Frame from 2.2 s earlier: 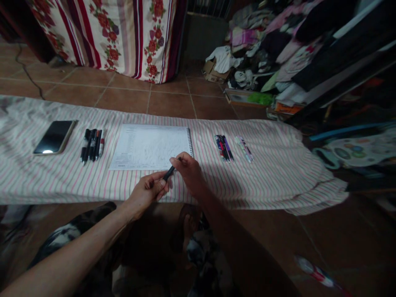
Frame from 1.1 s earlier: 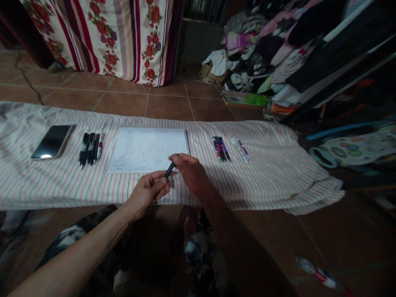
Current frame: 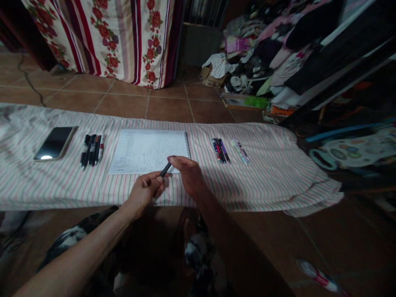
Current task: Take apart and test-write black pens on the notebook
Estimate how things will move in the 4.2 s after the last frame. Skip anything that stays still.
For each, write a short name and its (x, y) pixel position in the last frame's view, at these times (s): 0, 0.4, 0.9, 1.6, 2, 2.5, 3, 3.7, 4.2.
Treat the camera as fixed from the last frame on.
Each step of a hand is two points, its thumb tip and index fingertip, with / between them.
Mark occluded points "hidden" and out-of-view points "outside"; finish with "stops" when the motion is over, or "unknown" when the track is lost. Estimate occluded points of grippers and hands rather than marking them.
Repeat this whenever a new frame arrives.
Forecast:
black pen barrel with clicker: (160, 177) (160, 183) (162, 174) (163, 174) (159, 170) (163, 172) (158, 169) (155, 173) (163, 172)
left hand: (168, 177)/(170, 176) (167, 174)/(174, 176) (166, 173)/(170, 178) (169, 172)/(171, 178) (161, 173)/(161, 168) (168, 172)/(172, 177) (161, 172)/(162, 167) (164, 171)/(166, 169) (169, 171)/(172, 174)

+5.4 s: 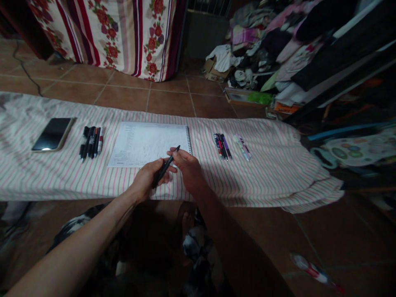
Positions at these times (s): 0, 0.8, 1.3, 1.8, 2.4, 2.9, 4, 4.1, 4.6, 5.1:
black pen barrel with clicker: (162, 172) (161, 175) (161, 175) (162, 176) (155, 170) (154, 167) (150, 167) (150, 167) (148, 164) (148, 164)
black pen grip and tip section: (172, 157) (171, 158) (170, 157) (167, 155) (159, 150) (156, 148) (151, 143) (151, 143) (148, 142) (147, 141)
left hand: (165, 159)/(175, 164) (167, 170)/(172, 160) (167, 168)/(171, 162) (167, 163)/(170, 157) (159, 157)/(163, 153) (157, 155)/(159, 153) (150, 148)/(157, 152) (149, 148)/(156, 151) (146, 147)/(152, 149) (145, 148)/(149, 147)
right hand: (174, 153)/(170, 151) (175, 151)/(170, 150) (173, 151)/(174, 148) (169, 151)/(165, 148) (156, 191)/(161, 144) (152, 185)/(155, 148) (149, 188)/(149, 149) (149, 188)/(150, 149) (148, 185)/(151, 148) (149, 183)/(150, 149)

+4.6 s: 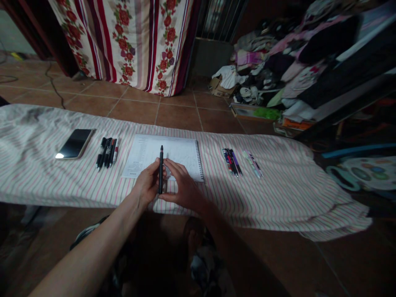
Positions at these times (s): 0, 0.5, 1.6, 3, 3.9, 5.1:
black pen barrel with clicker: (161, 177) (160, 177) (159, 177) (159, 168) (168, 178) (165, 184)
black pen grip and tip section: (161, 156) (160, 155) (160, 154) (156, 149) (176, 165) (181, 160)
left hand: (159, 160)/(165, 163) (158, 160)/(162, 160) (158, 159)/(163, 161) (157, 158)/(161, 153) (175, 170)/(177, 170) (175, 170)/(177, 174)
right hand: (159, 198)/(164, 162) (160, 196)/(164, 163) (156, 200)/(161, 164) (161, 185)/(162, 189) (181, 157)/(178, 155) (186, 154)/(183, 153)

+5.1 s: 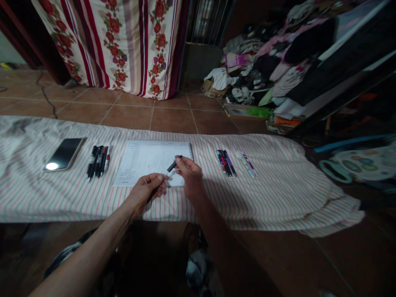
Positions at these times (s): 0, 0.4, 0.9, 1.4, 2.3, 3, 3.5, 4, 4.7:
black pen barrel with clicker: (154, 192) (156, 193) (156, 192) (139, 169) (152, 165) stops
black pen grip and tip section: (173, 165) (178, 162) (184, 161) (190, 159) (182, 163) (175, 166) stops
thin white ink refill: (172, 173) (175, 172) (177, 172) (182, 169) (175, 171) (172, 173) stops
left hand: (166, 176)/(169, 180) (169, 177)/(169, 181) (167, 179)/(169, 177) (160, 171)/(168, 167) (168, 170)/(170, 173) (169, 175)/(170, 182) stops
right hand: (177, 158)/(175, 158) (184, 156)/(182, 155) (189, 154)/(187, 155) (196, 153)/(195, 154) (188, 157)/(186, 158) (179, 159)/(178, 158) stops

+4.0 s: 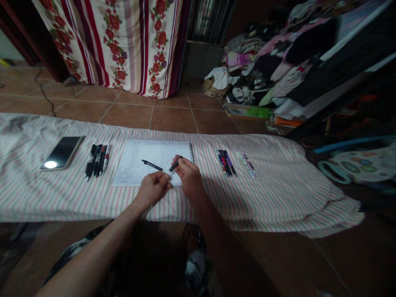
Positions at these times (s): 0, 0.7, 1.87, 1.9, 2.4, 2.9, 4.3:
right hand: (180, 159)/(177, 157) (179, 158)/(177, 156) (174, 162)/(172, 162) (174, 161)/(171, 162) (172, 161)/(170, 165) stops

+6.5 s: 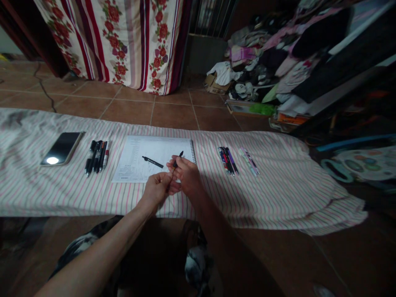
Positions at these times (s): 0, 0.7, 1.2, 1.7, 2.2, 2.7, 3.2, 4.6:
left hand: (176, 171)/(176, 180) (176, 175)/(176, 184) (174, 171)/(174, 180) (174, 169)/(176, 178) (172, 169)/(180, 174) (178, 176)/(181, 182) (179, 180)/(180, 185) (172, 177)/(173, 183)

